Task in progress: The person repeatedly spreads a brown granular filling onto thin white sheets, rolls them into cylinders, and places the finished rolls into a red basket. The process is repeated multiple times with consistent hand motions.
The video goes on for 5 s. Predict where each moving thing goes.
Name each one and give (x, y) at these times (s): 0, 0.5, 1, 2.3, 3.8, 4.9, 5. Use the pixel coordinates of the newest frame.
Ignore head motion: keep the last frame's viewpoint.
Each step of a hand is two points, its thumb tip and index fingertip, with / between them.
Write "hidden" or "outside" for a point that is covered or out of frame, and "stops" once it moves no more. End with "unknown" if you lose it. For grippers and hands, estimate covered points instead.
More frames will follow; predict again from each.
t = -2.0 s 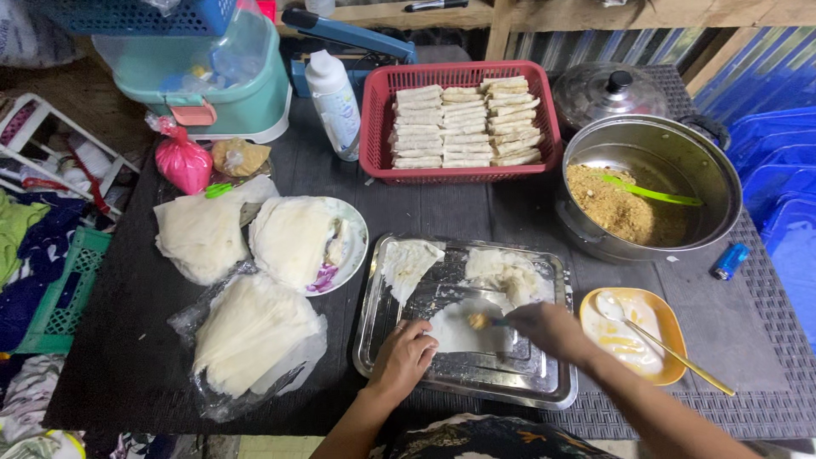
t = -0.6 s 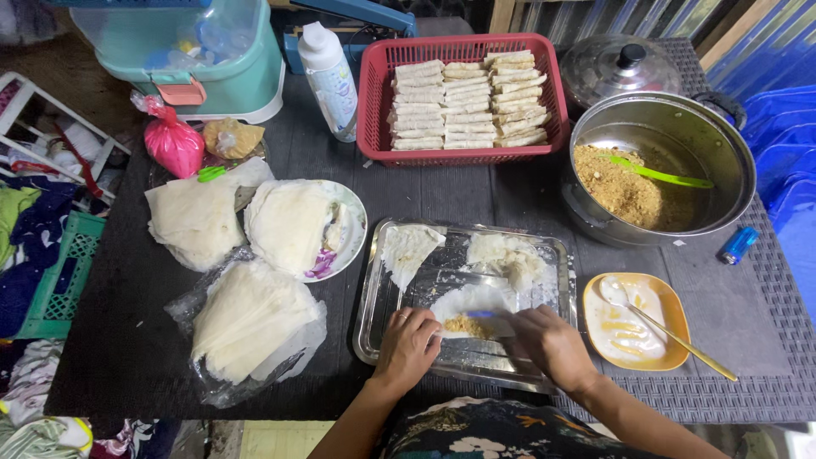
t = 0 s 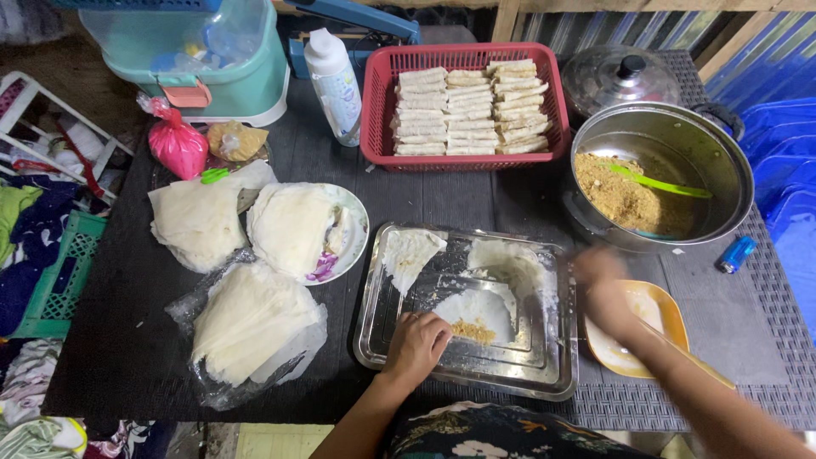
left hand: (449, 333)/(447, 334) (449, 330)/(446, 330) (443, 309)/(443, 310) (477, 342)/(477, 316) (449, 323)/(439, 316) (488, 354)/(477, 315) (489, 353)/(478, 315)
right hand: (580, 279)/(569, 258) (508, 347)/(501, 333) (506, 330)/(493, 313) (512, 334)/(512, 310) (480, 348)/(477, 325) (589, 339)/(594, 309) (602, 354)/(602, 329)

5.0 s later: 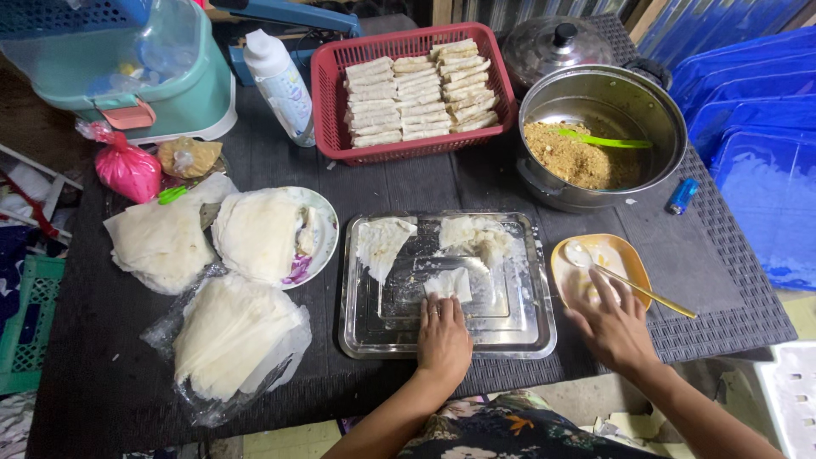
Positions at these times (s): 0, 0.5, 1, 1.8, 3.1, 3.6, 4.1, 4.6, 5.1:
left hand: (465, 332)/(450, 296) (459, 331)/(449, 299) (459, 331)/(449, 299) (455, 327)/(447, 302) (451, 327)/(446, 301) (452, 328)/(447, 300) (443, 312)/(448, 300) (440, 303)/(442, 300) (443, 292)/(440, 294)
right hand: (570, 314)/(567, 291) (482, 296)/(462, 268) (509, 283)/(481, 250) (475, 311)/(446, 271) (489, 300)/(456, 264) (502, 329)/(455, 264) (464, 323)/(451, 303) (464, 309)/(453, 293) (457, 294)/(449, 288)

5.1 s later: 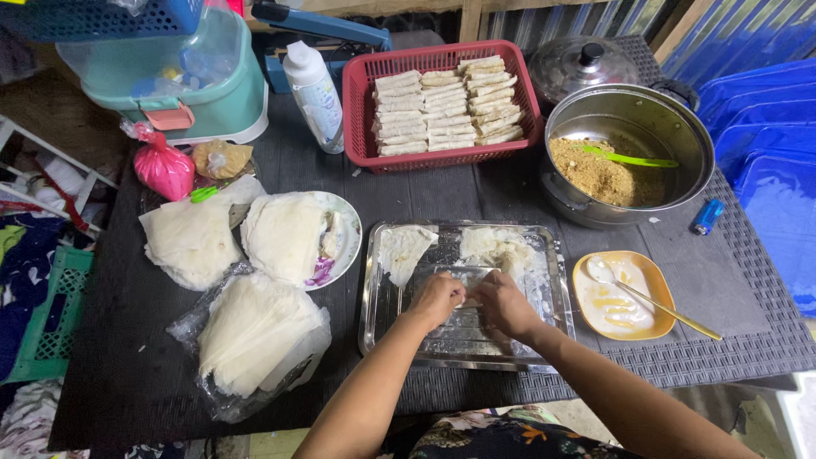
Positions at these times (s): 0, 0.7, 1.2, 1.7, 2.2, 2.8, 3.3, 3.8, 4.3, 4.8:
left hand: (464, 299)/(461, 301) (455, 306)/(460, 303) (452, 304)/(455, 301) (460, 297)/(459, 295) (456, 289)/(457, 292) (456, 296)/(463, 289) (455, 288)/(460, 283) (458, 288)/(459, 279) (461, 291)/(461, 282) (455, 296)/(459, 295)
right hand: (479, 300)/(471, 294) (484, 313)/(471, 294) (485, 308)/(474, 292) (490, 305)/(480, 288) (490, 300)/(483, 285) (490, 307)/(474, 289) (498, 297)/(482, 281) (493, 297)/(483, 279) (491, 287)/(484, 276) (492, 306)/(485, 289)

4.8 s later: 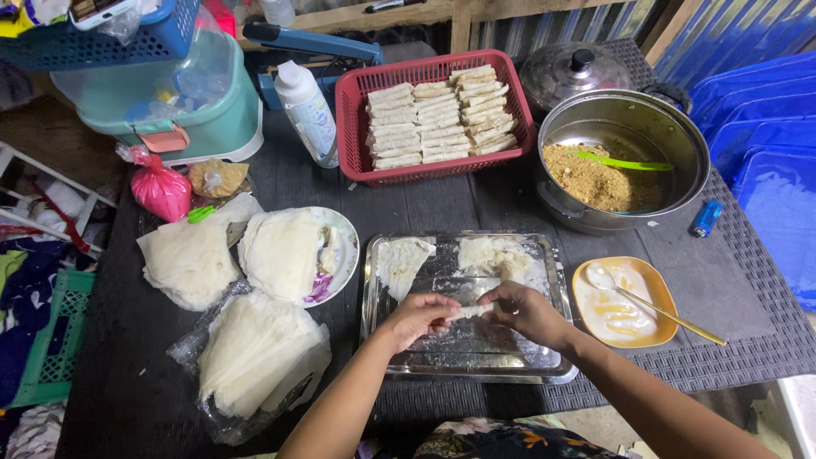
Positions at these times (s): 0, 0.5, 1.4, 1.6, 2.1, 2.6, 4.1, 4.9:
thin white wrapper with filling (spring roll): (471, 311) (456, 286) (431, 129) (426, 128) (428, 130) (451, 233) (468, 336) (450, 332)
left hand: (452, 311)/(456, 309) (460, 295)/(458, 281) (424, 138)/(425, 127) (427, 135)/(426, 122) (425, 134)/(425, 123) (435, 232)/(436, 231) (453, 333)/(449, 327) (445, 331)/(434, 309)
right hand: (489, 320)/(482, 303) (477, 290)/(470, 283) (449, 131)/(444, 122) (446, 130)/(444, 124) (444, 131)/(441, 129) (465, 228)/(456, 240) (593, 343)/(610, 330) (472, 350)/(446, 320)

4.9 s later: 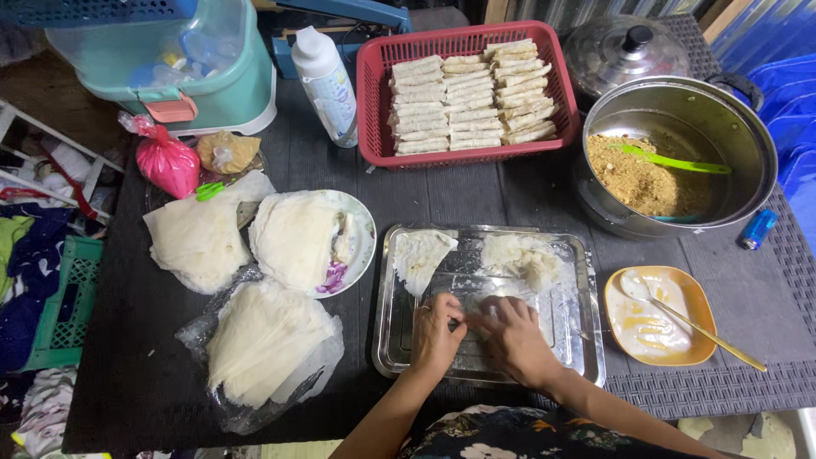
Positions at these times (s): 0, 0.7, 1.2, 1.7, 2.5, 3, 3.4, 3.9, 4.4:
thin white wrapper with filling (spring roll): (469, 326) (483, 334) (486, 334) (471, 328) (477, 327) stops
left hand: (464, 324)/(454, 302) (467, 325)/(463, 322) (471, 325)/(470, 320) (465, 322)/(462, 305) (470, 324)/(471, 320) (468, 330)/(472, 328) (474, 328)/(474, 323) (475, 327)/(474, 320) (476, 319)/(480, 316)
right hand: (491, 347)/(467, 315) (535, 347)/(530, 306) (629, 333)/(636, 318) (487, 347)/(470, 313) (487, 348)/(480, 321) (483, 340)/(480, 326) (483, 340)/(478, 322) (486, 340)/(483, 327) (490, 340)/(489, 322)

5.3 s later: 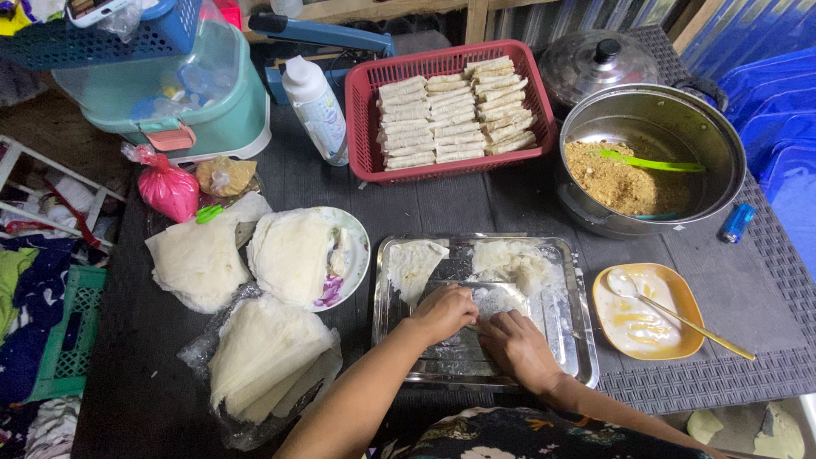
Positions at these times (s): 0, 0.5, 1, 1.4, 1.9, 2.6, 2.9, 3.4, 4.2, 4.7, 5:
small white wrapper piece: hidden hidden hidden hidden hidden hidden hidden hidden (396, 299) (422, 302) (435, 303)
left hand: (472, 324)/(470, 321) (472, 333)/(476, 310) (476, 319)/(480, 307) (471, 326)/(474, 321) (466, 334)/(460, 324) (403, 291)/(397, 293) (405, 283)/(395, 281) (406, 288)/(387, 276) (397, 293)/(380, 288) (422, 295)/(406, 282) (435, 298)/(424, 287)
right hand: (488, 343)/(481, 319) (494, 320)/(485, 322) (496, 315)/(486, 318) (491, 341)/(488, 330) (516, 284)/(509, 273) (474, 306)/(464, 296) (432, 294)/(431, 288) (431, 292)/(398, 275) (412, 284)/(398, 275) (426, 290)/(424, 288) (458, 275)/(459, 272)

